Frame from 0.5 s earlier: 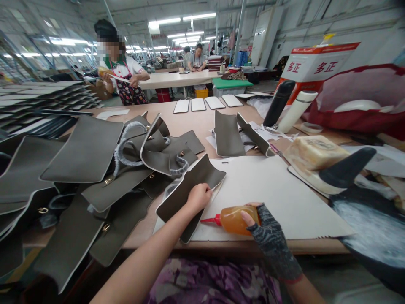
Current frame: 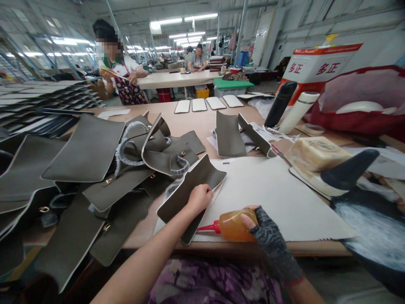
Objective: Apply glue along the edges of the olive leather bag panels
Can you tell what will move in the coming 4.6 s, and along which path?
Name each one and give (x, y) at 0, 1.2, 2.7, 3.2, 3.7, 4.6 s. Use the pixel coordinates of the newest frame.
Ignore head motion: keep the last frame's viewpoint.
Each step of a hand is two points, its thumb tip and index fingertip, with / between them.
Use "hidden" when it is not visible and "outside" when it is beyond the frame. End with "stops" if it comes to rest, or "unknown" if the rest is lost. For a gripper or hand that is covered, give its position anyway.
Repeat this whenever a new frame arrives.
glue bottle with red nozzle: (236, 225) (261, 195) hidden hidden (263, 195) (262, 197)
olive leather bag panel: (190, 193) (191, 192) (250, 126) (277, 132) stops
olive leather bag panel: (156, 147) (156, 147) (156, 147) (160, 155) (158, 176) (204, 209)
left hand: (211, 192)/(212, 195) (215, 195)/(220, 193) (241, 115)/(235, 101) (163, 146)/(161, 130) (139, 145)/(148, 147) (215, 241)/(219, 215)
right hand: (245, 215)/(247, 213) (267, 196)/(253, 191) unknown

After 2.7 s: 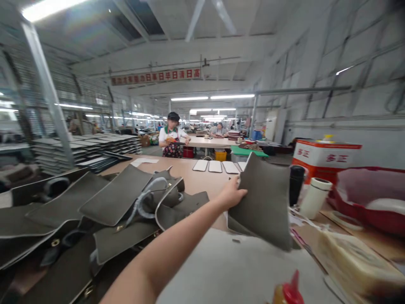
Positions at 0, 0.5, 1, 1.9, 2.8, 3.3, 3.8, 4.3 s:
olive leather bag panel: (263, 201) (294, 215) stops
olive leather bag panel: (171, 207) (174, 214) (167, 235) (202, 301) (152, 226) (126, 188) (197, 291) (193, 283)
left hand: (245, 195)/(242, 180) (179, 207)/(181, 192) (164, 204)/(168, 205) outside unknown

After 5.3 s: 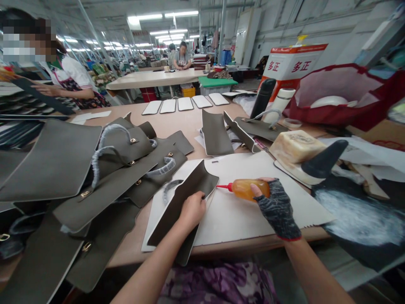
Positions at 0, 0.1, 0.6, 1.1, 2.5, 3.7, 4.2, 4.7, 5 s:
glue bottle with red nozzle: (249, 189) (248, 188) (247, 195) (243, 212) (259, 188) (258, 189) (256, 189) (255, 189) (254, 196)
olive leather bag panel: (185, 207) (185, 206) (184, 206) (185, 204) (184, 203) (222, 129) (252, 128) stops
olive leather bag panel: (113, 186) (113, 186) (113, 186) (113, 186) (113, 186) (113, 186) (96, 198) (103, 171) (122, 177)
left hand: (203, 201)/(206, 197) (203, 201)/(206, 197) (204, 201)/(206, 197) (204, 202)/(207, 197) (205, 207)/(209, 198) (211, 124)/(213, 127) (137, 192)/(145, 172) (53, 185)/(71, 179) (65, 185)/(91, 170)
right hand: (254, 186)/(260, 182) (255, 186)/(261, 181) (253, 190)/(258, 186) (250, 204)/(254, 202) (266, 192)/(251, 188) (256, 189)/(244, 193) unknown

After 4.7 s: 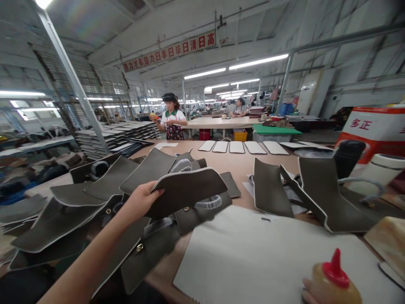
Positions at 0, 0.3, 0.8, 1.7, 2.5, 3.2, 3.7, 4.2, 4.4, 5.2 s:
glue bottle with red nozzle: (334, 285) (333, 296) (332, 291) (313, 286) (291, 260) (289, 267) (287, 286) outside outside (325, 284)
olive leather bag panel: (187, 191) (203, 200) (214, 250) (211, 252) stops
left hand: (163, 189)/(166, 188) (174, 193)/(182, 188) (239, 263)/(242, 244) (235, 251)/(237, 257) (235, 252)/(239, 258) (236, 252)/(239, 257) (237, 253)/(239, 258) (236, 253)/(239, 257) (236, 253)/(239, 257) (238, 262)/(243, 256)
right hand: (328, 279)/(305, 262) (334, 281)/(312, 275) (347, 298)/(320, 277) (332, 284)/(334, 281) (299, 261)/(307, 257) (297, 265)/(304, 260) (297, 281)/(302, 278) (292, 301)/(297, 301) outside (339, 298)/(309, 272)

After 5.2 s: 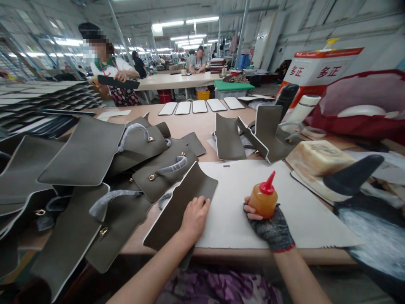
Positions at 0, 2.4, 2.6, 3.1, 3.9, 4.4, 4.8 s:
glue bottle with red nozzle: (263, 200) (259, 203) (258, 202) (255, 203) (226, 186) (221, 179) (222, 181)
olive leather bag panel: (181, 209) (273, 132) stops
olive leather bag panel: (165, 171) (167, 202) (166, 194) (166, 196) stops
left hand: (204, 209)/(209, 202) (138, 190)/(139, 188) (181, 205)/(182, 198) (185, 200)/(184, 201) (181, 200)/(187, 199) stops
right hand: (271, 205)/(254, 196) (267, 201)/(255, 194) (264, 200)/(253, 194) (262, 199)/(251, 198) (233, 182)/(237, 177) (225, 177)/(230, 171) (226, 177)/(230, 172)

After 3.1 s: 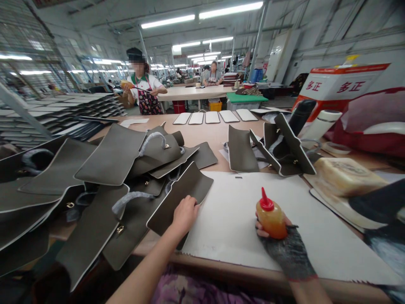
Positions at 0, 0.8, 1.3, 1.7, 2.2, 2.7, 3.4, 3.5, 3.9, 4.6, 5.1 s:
glue bottle with red nozzle: (271, 218) (241, 197) (236, 189) (236, 192) (235, 204) (231, 218) (231, 230) (242, 224) (260, 214) (259, 211) (262, 214)
olive leather bag panel: (180, 201) (181, 203) (181, 203) (181, 203) (182, 203) (182, 202) (182, 203) (183, 203) (181, 204) (188, 195) (318, 108)
left hand: (198, 207)/(197, 208) (194, 206)/(199, 207) (194, 206)/(200, 206) (195, 206)/(200, 206) (196, 206)/(200, 206) (196, 206)/(201, 206) (198, 206)/(201, 207) (199, 206)/(202, 207) (202, 203)/(208, 195) (175, 192)/(175, 189) (275, 125)/(270, 115)
right hand: (279, 215)/(267, 212) (248, 194)/(252, 189) (239, 187)/(244, 182) (241, 188)/(245, 183) (241, 198)/(245, 195) (238, 211)/(240, 209) (240, 220)/(239, 219) (250, 222)/(248, 213) (269, 211)/(255, 208) (270, 203)/(253, 206) (266, 207)/(252, 214)

